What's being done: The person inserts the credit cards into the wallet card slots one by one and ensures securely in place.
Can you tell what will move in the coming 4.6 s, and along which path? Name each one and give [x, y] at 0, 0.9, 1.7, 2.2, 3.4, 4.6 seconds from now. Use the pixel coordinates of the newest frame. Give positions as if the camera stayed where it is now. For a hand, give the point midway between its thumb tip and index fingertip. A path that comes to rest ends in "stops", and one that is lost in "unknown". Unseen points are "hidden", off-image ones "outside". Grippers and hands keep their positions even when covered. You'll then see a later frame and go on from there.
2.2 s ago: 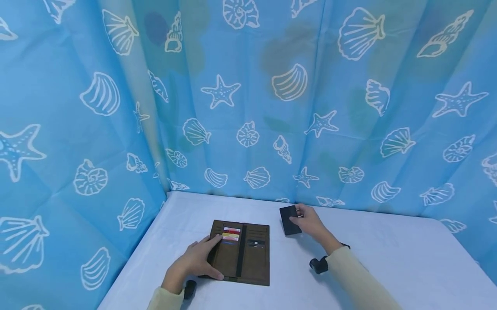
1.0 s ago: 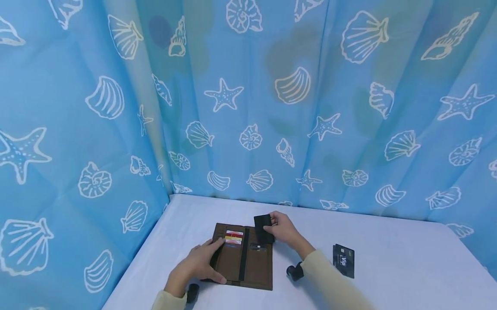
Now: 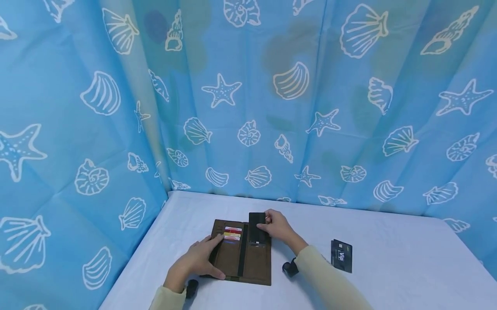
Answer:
plain black card: [257, 227] [258, 228] [259, 231] [258, 232] [257, 236] [257, 238]
right hand: [264, 220] [262, 220] [263, 221] [262, 225] [262, 231] [261, 233]

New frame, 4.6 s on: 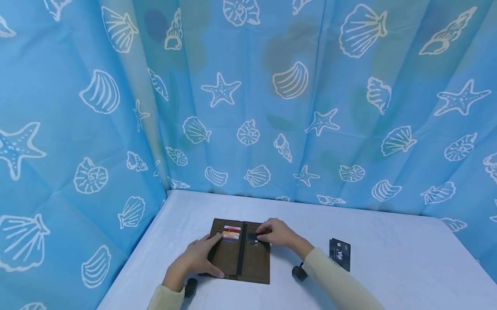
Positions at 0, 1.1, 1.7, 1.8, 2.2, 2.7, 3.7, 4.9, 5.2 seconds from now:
black VIP card: [341, 254] [341, 254] [341, 254] [341, 254] [341, 254] [341, 254] [340, 252] [337, 249] [336, 243]
right hand: [260, 232] [262, 233] [289, 229] [293, 229] [309, 231] [323, 235] [334, 245] [335, 241] [331, 233]

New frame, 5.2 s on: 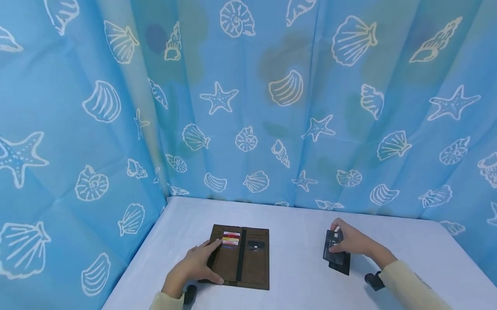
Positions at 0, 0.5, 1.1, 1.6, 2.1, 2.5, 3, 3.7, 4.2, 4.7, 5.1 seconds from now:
black VIP card: [334, 247] [314, 235] [295, 220] [287, 220] [277, 222] [269, 222] [264, 226] [257, 228] [257, 229] [256, 234] [256, 235]
right hand: [330, 237] [314, 223] [298, 210] [290, 208] [280, 211] [273, 212] [267, 215] [261, 217] [261, 219] [260, 227] [261, 229]

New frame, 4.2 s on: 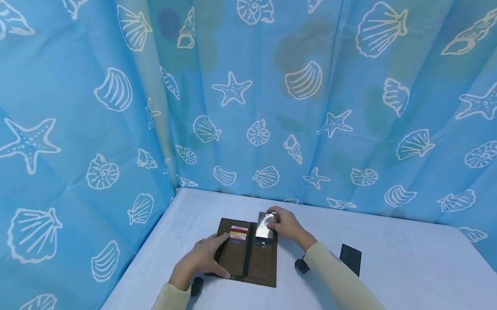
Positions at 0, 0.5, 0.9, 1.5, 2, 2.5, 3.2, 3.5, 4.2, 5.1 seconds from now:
black VIP card: [266, 226] [264, 231] [264, 231] [265, 235] stops
right hand: [270, 216] [269, 223] [269, 226] [269, 230] [267, 235] [266, 237] [290, 232] [305, 234] [324, 238] [344, 248]

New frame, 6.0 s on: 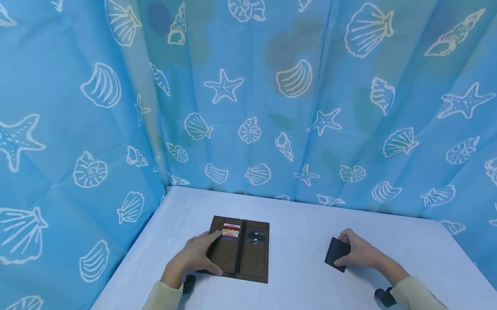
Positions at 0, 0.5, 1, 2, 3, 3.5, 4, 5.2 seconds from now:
plain black card: [337, 254] [323, 235] [302, 222] [267, 216] [259, 219] [258, 221] [258, 225] hidden
right hand: [336, 245] [323, 225] [304, 211] [272, 205] [265, 210] [264, 212] [263, 218] unknown

